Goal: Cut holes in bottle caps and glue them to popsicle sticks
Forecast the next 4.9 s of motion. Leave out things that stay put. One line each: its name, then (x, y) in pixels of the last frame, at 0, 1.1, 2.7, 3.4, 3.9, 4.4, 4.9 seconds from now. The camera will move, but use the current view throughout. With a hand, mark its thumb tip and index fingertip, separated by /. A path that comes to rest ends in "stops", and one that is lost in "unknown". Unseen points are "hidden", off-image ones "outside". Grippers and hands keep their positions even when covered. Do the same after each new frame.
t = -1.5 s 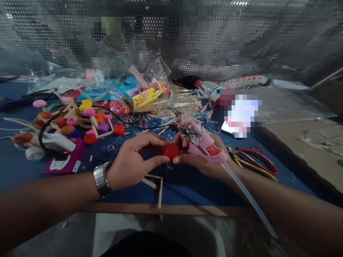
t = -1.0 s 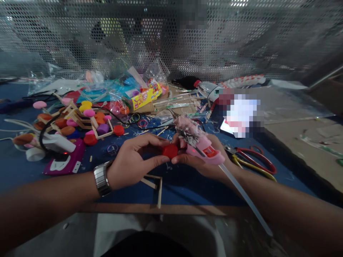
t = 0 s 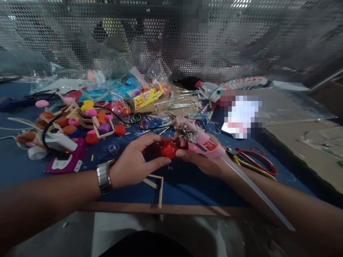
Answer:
pink hot glue gun: (199, 139) (200, 145) (202, 143) (200, 143) (199, 143) (195, 147) (199, 145)
red bottle cap: (169, 150) (169, 152) (171, 153) (171, 155) (169, 156) (170, 161) (170, 160)
left hand: (173, 160)/(171, 143) (173, 159)/(169, 150) (174, 159)/(172, 152) (173, 161)/(171, 155) (173, 159)/(170, 156) (177, 164)/(171, 163) (178, 165)/(173, 165)
right hand: (172, 156)/(183, 150) (172, 159)/(176, 148) (176, 152)/(179, 150) (173, 157)/(176, 149) (174, 157)/(174, 149) (175, 157)/(163, 145) (173, 154)/(169, 153)

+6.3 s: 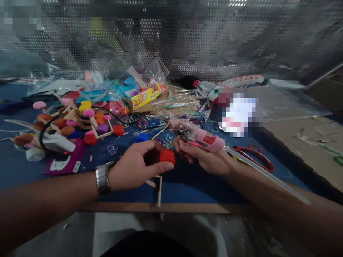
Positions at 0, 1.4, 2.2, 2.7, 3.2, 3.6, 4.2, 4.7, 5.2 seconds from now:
pink hot glue gun: (197, 136) (198, 131) (197, 138) (198, 139) (195, 143) (195, 144) (196, 139) (193, 138) (191, 141)
red bottle cap: (167, 157) (167, 156) (169, 156) (170, 157) (170, 156) (171, 156) (174, 152) (171, 152) (170, 154)
left hand: (175, 166)/(164, 159) (167, 150)/(169, 161) (173, 160)/(165, 157) (175, 162)/(164, 156) (174, 167)/(166, 158) (169, 149)/(162, 157) (168, 151)/(158, 164) (169, 162)/(168, 147) (173, 163)/(170, 152)
right hand: (175, 143)/(179, 151) (174, 143)/(179, 148) (172, 155)/(179, 147) (172, 155)/(177, 147) (170, 160)/(168, 150) (171, 161)/(165, 144) (175, 148)/(174, 143) (171, 151)/(174, 146) (171, 148)/(167, 146)

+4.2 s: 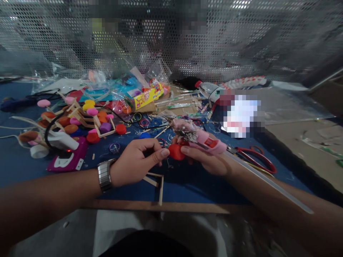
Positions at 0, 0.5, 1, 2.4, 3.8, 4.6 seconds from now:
pink hot glue gun: (198, 138) (195, 138) (193, 141) (188, 153) stops
red bottle cap: (176, 151) (174, 151) (172, 153) (171, 160) stops
left hand: (170, 150)/(160, 162) (171, 161)/(170, 146) (175, 161)/(172, 151) (176, 164)/(176, 158) (175, 163)/(172, 161) (175, 163)/(174, 162)
right hand: (178, 147)/(176, 143) (173, 150)/(176, 145) (174, 147)/(169, 145) (172, 172)/(166, 153) stops

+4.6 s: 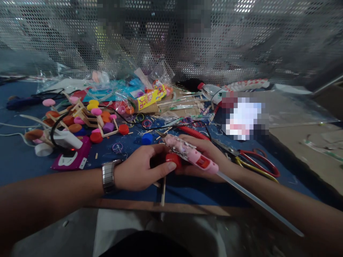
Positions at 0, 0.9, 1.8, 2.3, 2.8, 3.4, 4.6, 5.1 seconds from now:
right hand: (174, 172)/(169, 152) (173, 171)/(170, 152) (174, 161)/(171, 150) (177, 164)/(169, 148) (174, 166)/(172, 151) (177, 161)/(171, 149) stops

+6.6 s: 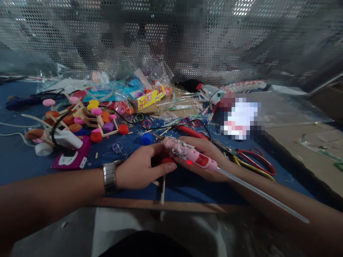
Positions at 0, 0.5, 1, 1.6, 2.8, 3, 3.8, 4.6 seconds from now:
pink hot glue gun: (190, 154) (190, 155) (189, 155) (192, 152) (190, 153) (190, 153) (200, 137) (204, 136)
red bottle cap: (168, 161) (168, 161) (168, 160) (169, 160) (165, 153) (165, 154) (175, 157) (175, 157)
left hand: (178, 166)/(178, 158) (178, 166)/(179, 158) (178, 165)/(179, 157) (175, 170)/(173, 156) (166, 157)/(166, 147) (165, 158)/(166, 148) (167, 150)/(166, 162) (172, 159)/(171, 173)
right hand: (175, 164)/(173, 156) (174, 162)/(174, 157) (174, 161)/(174, 157) (175, 158)/(172, 153) (174, 159)/(172, 153) (174, 159)/(177, 156) (178, 143)/(182, 141) (178, 144)/(184, 141)

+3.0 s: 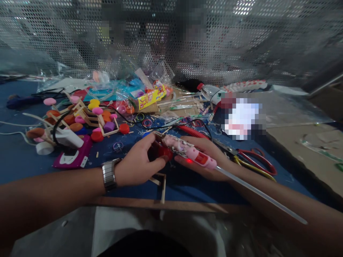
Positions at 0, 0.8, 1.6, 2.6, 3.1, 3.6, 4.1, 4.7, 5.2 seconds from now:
pink hot glue gun: (190, 153) (201, 136) (205, 135) (206, 132) (207, 131) (206, 131) (205, 131) (205, 134) (206, 134)
red bottle cap: (166, 153) (175, 156) stops
left hand: (166, 157)/(166, 147) (167, 149)/(166, 161) (173, 159)/(171, 172) (171, 160)/(181, 165) (171, 167)/(192, 156) (174, 172)/(193, 160) (165, 158)/(191, 155) (162, 159)/(186, 157) (168, 162)/(184, 162)
right hand: (175, 158)/(177, 155) (179, 142)/(183, 140) (179, 143)/(185, 140) unknown

